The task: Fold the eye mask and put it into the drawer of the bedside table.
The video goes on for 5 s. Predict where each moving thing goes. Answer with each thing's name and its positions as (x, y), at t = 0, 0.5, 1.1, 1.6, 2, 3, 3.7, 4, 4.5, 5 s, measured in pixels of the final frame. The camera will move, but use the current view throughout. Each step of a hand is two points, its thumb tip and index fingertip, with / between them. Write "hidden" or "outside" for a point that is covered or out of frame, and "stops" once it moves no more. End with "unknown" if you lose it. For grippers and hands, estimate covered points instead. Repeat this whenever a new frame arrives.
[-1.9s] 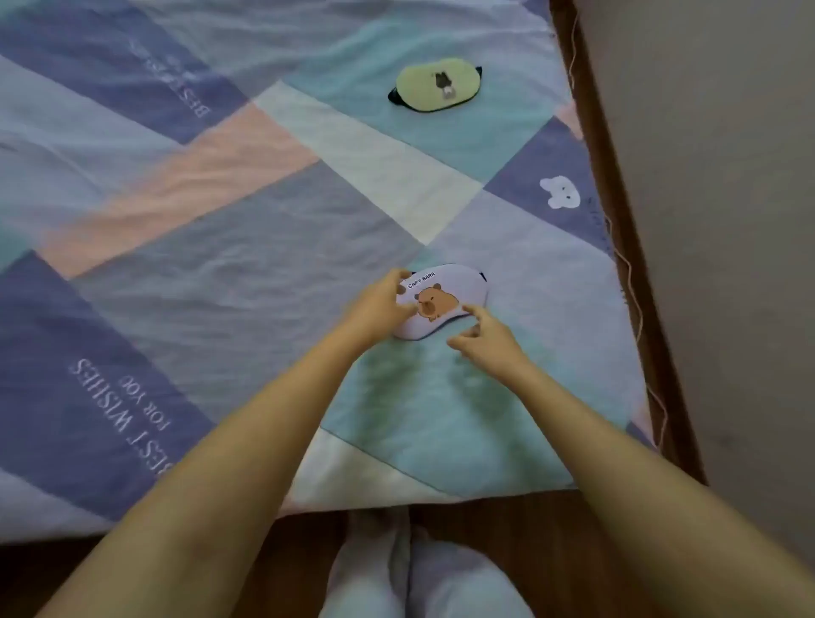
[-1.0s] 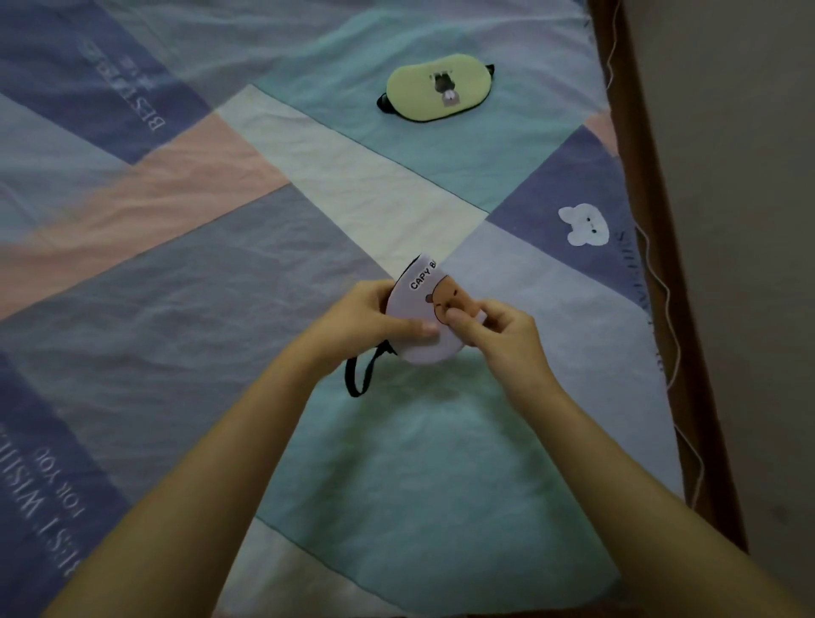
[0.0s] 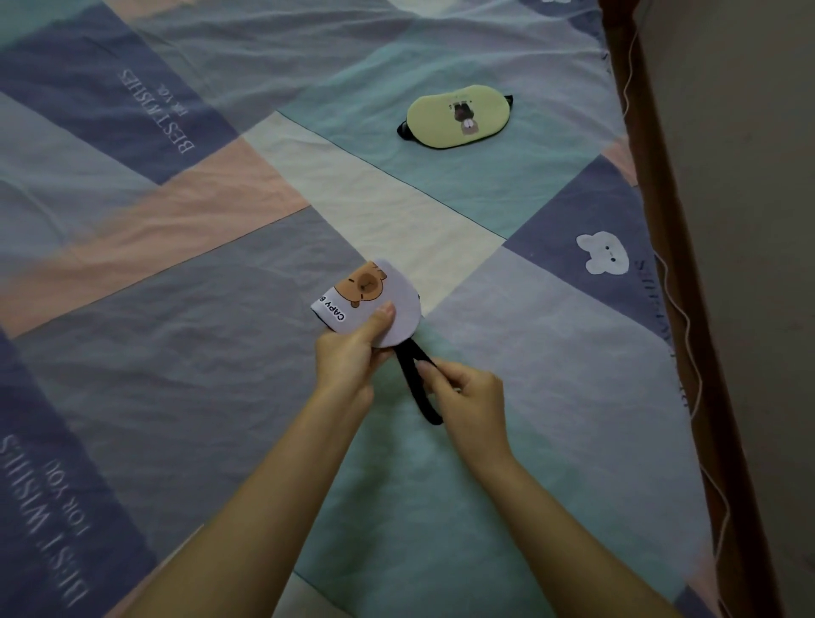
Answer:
pale lilac capybara eye mask: (369, 303) (368, 313) (329, 320) (337, 327) (355, 336) (401, 387) (334, 377) (209, 381) outside outside
left hand: (393, 310)/(383, 304) (389, 318)/(382, 315) (351, 320)/(338, 317) (355, 331)/(344, 319) (372, 342)/(367, 322) (411, 426)/(397, 357) (320, 358)/(302, 302) (132, 386)/(86, 311) outside outside
right hand: (420, 361)/(417, 369) (395, 374)/(401, 352) (483, 350)/(459, 376) (478, 335)/(461, 333) (470, 350)/(478, 314) (406, 379)/(411, 375) (352, 394)/(323, 362) (233, 402)/(203, 362) outside outside

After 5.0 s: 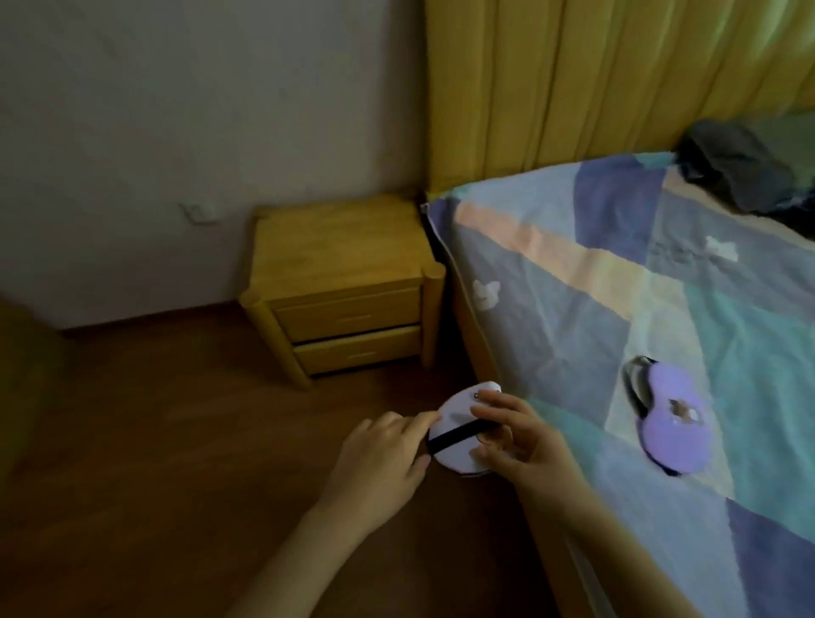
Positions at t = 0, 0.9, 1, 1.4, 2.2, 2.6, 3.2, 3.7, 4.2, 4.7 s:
pale lilac capybara eye mask: (467, 429) (395, 308) (393, 306) (395, 307) (389, 312) (391, 344) (397, 347) (397, 337) (406, 332) (406, 332)
wooden bedside table drawer: (350, 316) (354, 315) (352, 315) (354, 318) (346, 337) (356, 365) (356, 372) (357, 371) (373, 350) (373, 350)
left hand: (437, 444)/(446, 395) (356, 317)/(358, 319) (354, 318)/(356, 315) (346, 315)/(346, 316) (336, 307)/(335, 325) (347, 323)/(341, 339) (348, 322)/(345, 333) (347, 321)/(346, 327) (442, 250)/(442, 219) (630, 339)/(643, 302)
right hand: (477, 449)/(469, 408) (393, 307)/(391, 280) (391, 306)/(389, 279) (393, 307)/(391, 279) (393, 300)/(394, 284) (388, 336)/(386, 327) (389, 343)/(388, 338) (394, 319)/(391, 318) (458, 251)/(466, 217) (702, 363)/(736, 320)

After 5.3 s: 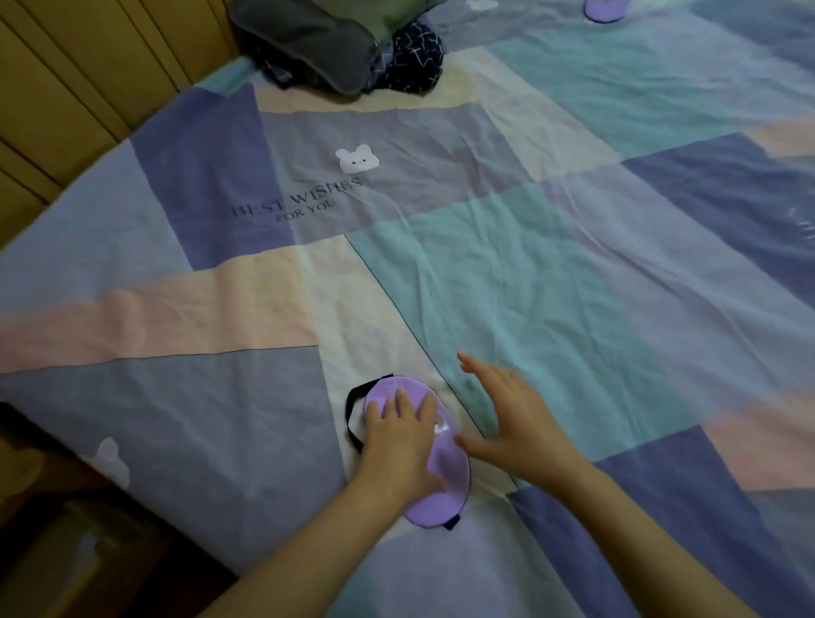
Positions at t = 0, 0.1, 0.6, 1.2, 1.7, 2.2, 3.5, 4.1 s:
purple eye mask: (422, 447) (421, 448) (421, 439) (346, 342) (301, 359) (299, 374) (359, 418) (363, 416)
left hand: (439, 472)/(426, 388) (432, 450)/(424, 393) (442, 436)/(424, 397) (358, 341)/(342, 333) (313, 351)/(305, 345) (314, 367)/(297, 359) (369, 395)/(347, 345) (377, 406)/(361, 352)
right hand: (457, 438)/(460, 349) (457, 439)/(460, 353) (437, 415)/(444, 369) (414, 383)/(417, 389) (428, 359)/(422, 372) (446, 312)/(409, 337) (352, 433)/(360, 380) (359, 421)/(393, 327)

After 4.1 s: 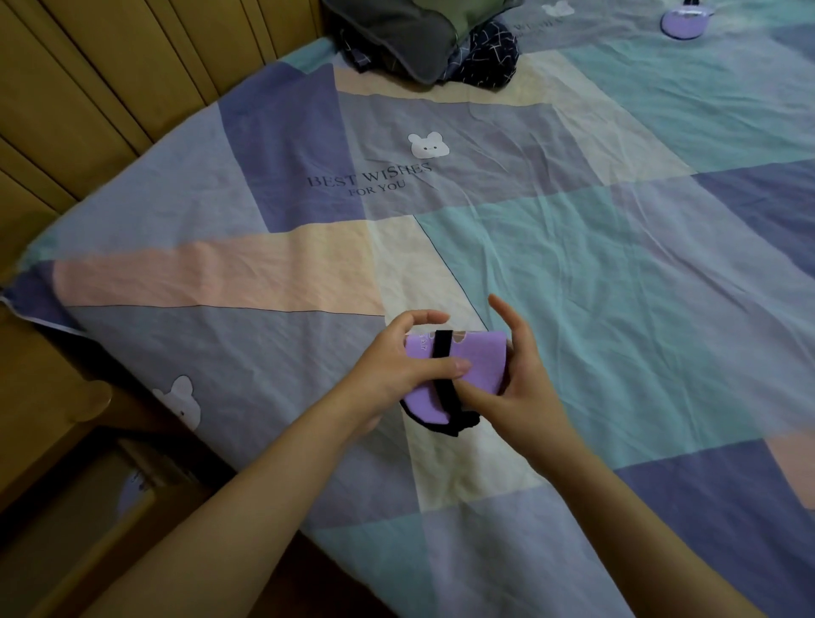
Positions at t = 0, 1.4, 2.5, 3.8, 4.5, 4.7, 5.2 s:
purple eye mask: (453, 377) (187, 442) (58, 578) outside hidden hidden hidden
left hand: (471, 368)/(451, 318) (89, 472)/(74, 429) outside outside unknown
right hand: (449, 382)/(490, 296) (161, 465)/(137, 418) (36, 576)/(23, 564) outside unknown

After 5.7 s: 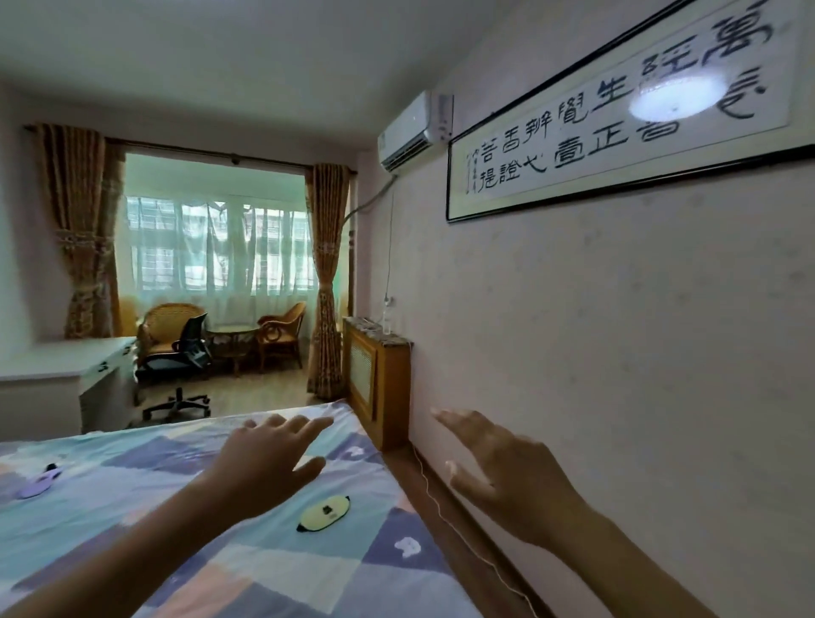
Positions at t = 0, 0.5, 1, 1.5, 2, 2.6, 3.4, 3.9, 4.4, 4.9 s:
yellow-green eye mask: (323, 513) (323, 513) (323, 513) (323, 513) (323, 513) (324, 513) (321, 504) (307, 508) (315, 522) (313, 523)
left hand: (331, 456)/(340, 406) (557, 364)/(551, 338) (509, 345)/(499, 326) (450, 363)/(437, 351) (393, 402)/(375, 400) (336, 493)/(323, 501) (324, 489)/(323, 490) (318, 488)/(315, 493) (320, 512)/(314, 522) (320, 506)/(315, 512)
right hand: (442, 462)/(426, 401) (616, 369)/(602, 337) (548, 334)/(537, 314) (477, 350)/(465, 337) (403, 385)/(390, 383) (335, 480)/(324, 489) (320, 484)/(306, 484) (330, 489)/(322, 492) (313, 467)/(313, 471) (319, 477)/(313, 476)

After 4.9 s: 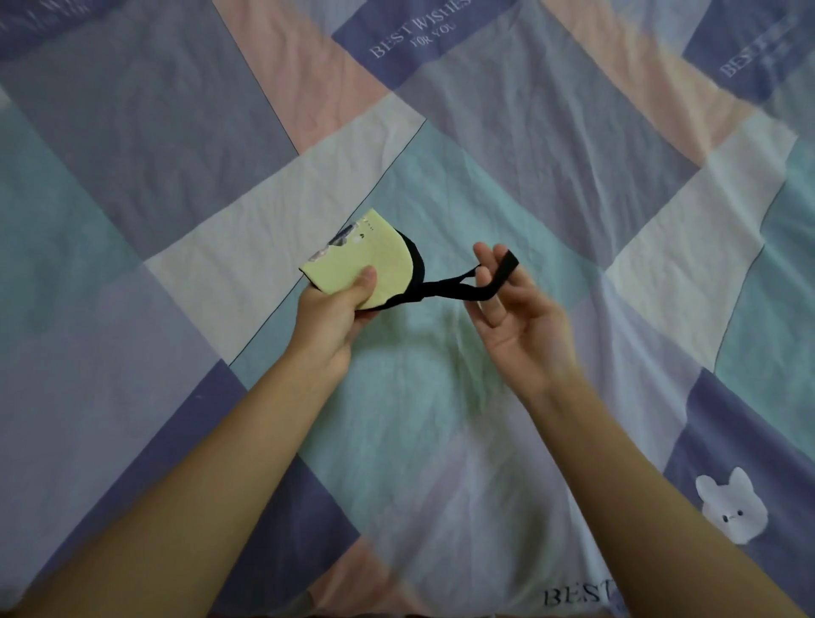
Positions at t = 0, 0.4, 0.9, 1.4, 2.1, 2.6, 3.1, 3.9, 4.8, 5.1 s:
yellow-green eye mask: (364, 264) (412, 288) (420, 321) (433, 321) (419, 321) (414, 337) hidden hidden hidden hidden
left hand: (373, 269)/(362, 256) (435, 303)/(428, 287) (442, 360)/(437, 312) (452, 337)/(449, 334) (415, 316)/(409, 285) (419, 350)/(413, 297) unknown
right hand: (497, 284)/(493, 251) (424, 322)/(432, 284) (426, 327)/(437, 300) (449, 324)/(439, 339) (422, 347)/(422, 294) (409, 382)/(391, 339) unknown

